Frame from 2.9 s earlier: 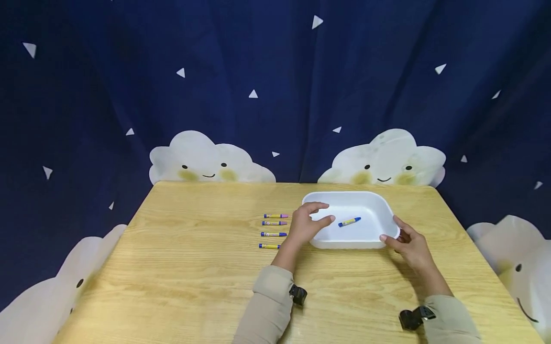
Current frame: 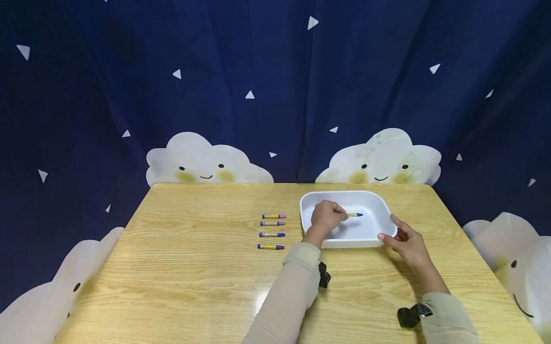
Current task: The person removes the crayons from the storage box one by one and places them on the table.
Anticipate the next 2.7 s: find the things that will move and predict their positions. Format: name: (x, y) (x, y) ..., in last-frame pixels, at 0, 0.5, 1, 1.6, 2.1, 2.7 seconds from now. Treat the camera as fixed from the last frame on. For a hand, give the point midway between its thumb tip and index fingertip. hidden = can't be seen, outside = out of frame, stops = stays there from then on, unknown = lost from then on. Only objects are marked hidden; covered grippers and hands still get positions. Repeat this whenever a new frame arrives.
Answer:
blue crayon with yellow wrapper: (351, 215) (347, 225) (341, 230) (324, 243) (300, 254) (275, 261)
left hand: (349, 216) (343, 224) (333, 231) (316, 244) (293, 255) (269, 261)

